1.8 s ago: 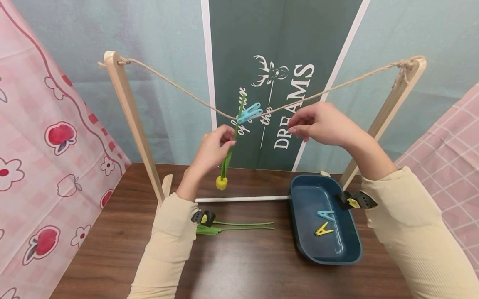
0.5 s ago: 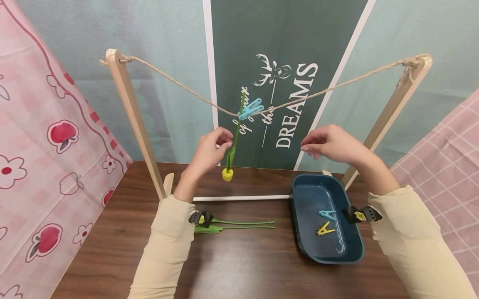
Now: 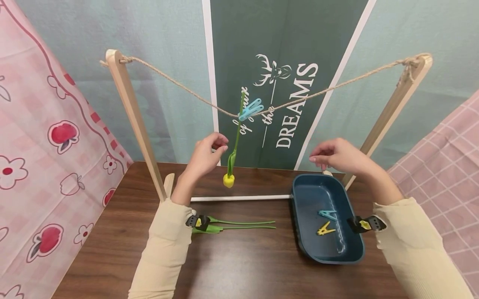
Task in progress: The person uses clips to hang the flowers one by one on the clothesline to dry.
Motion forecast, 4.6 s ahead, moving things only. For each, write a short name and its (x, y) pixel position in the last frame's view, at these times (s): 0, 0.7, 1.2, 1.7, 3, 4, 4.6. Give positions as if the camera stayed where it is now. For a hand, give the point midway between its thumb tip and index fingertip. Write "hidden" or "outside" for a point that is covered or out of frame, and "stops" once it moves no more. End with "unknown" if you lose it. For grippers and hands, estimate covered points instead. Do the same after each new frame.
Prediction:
left hand: (230, 145) (224, 151) (221, 158) (216, 166) (215, 179) (215, 183) (216, 185)
right hand: (317, 161) (327, 176) (331, 189) (333, 206) (334, 221) (333, 224) (337, 220)

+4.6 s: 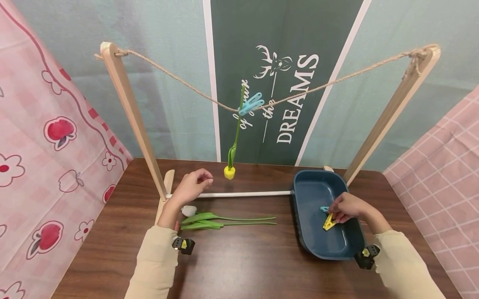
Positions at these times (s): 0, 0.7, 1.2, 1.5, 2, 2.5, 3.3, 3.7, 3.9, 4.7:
yellow clothespin: (329, 222) (329, 215) (323, 205) (315, 201) (298, 196) (283, 195) (269, 194) stops
left hand: (216, 182) (217, 184) (221, 186) (225, 188) (232, 190) (242, 193) (262, 200) (265, 203) (266, 203) (262, 200)
right hand: (338, 215) (340, 207) (333, 197) (326, 192) (309, 188) (294, 188) (282, 190) stops

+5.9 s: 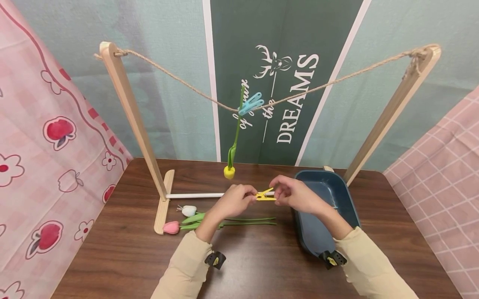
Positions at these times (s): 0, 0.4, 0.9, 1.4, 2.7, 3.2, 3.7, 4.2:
left hand: (262, 200) (262, 199) (261, 200) (260, 201) (261, 200) (260, 199) (255, 200) (246, 209)

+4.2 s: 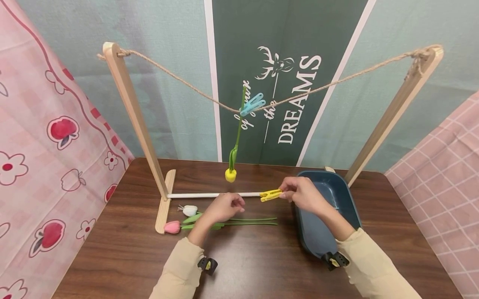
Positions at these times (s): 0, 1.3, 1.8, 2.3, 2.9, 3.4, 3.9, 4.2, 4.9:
yellow clothespin: (271, 195) (274, 196) (274, 197) (274, 197) (273, 198) (273, 198) (275, 198) (278, 197) (284, 194)
pink tulip with green stem: (221, 225) (221, 225) (221, 225) (221, 226) (221, 226) (220, 226) (220, 226) (221, 224) (218, 212)
left hand: (248, 210) (240, 224) (240, 224) (238, 225) (238, 225) (238, 225) (237, 225) (238, 223) (234, 208)
right hand: (287, 197) (289, 199) (289, 199) (290, 200) (289, 200) (289, 201) (291, 200) (293, 198) (300, 195)

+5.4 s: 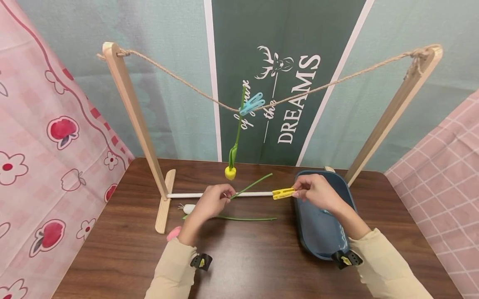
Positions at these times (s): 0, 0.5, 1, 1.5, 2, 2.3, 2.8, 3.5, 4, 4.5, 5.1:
yellow clothespin: (284, 194) (284, 193) (285, 194) (285, 195) (286, 195) (286, 195) (287, 192) (289, 176) (289, 168) (287, 158) (286, 144)
pink tulip with green stem: (220, 206) (228, 197) (237, 185) (252, 168) (257, 154) (259, 150) stops
left hand: (236, 199) (241, 189) (247, 177) (260, 161) (263, 148) (265, 145) stops
right hand: (301, 195) (301, 195) (302, 195) (302, 197) (302, 197) (303, 196) (304, 193) (306, 178) (307, 169) (305, 159) (303, 143)

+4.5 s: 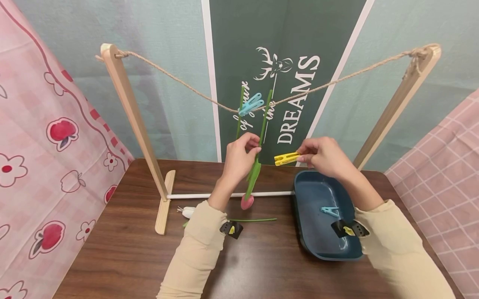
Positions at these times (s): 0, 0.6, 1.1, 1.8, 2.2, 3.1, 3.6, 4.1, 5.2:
yellow clothespin: (287, 159) (285, 144) (285, 136) (285, 121) (284, 115) (283, 102) (282, 97) (281, 104) (280, 112)
right hand: (304, 159) (303, 144) (303, 134) (304, 120) (305, 113) (304, 97) (302, 91) (301, 97) (300, 106)

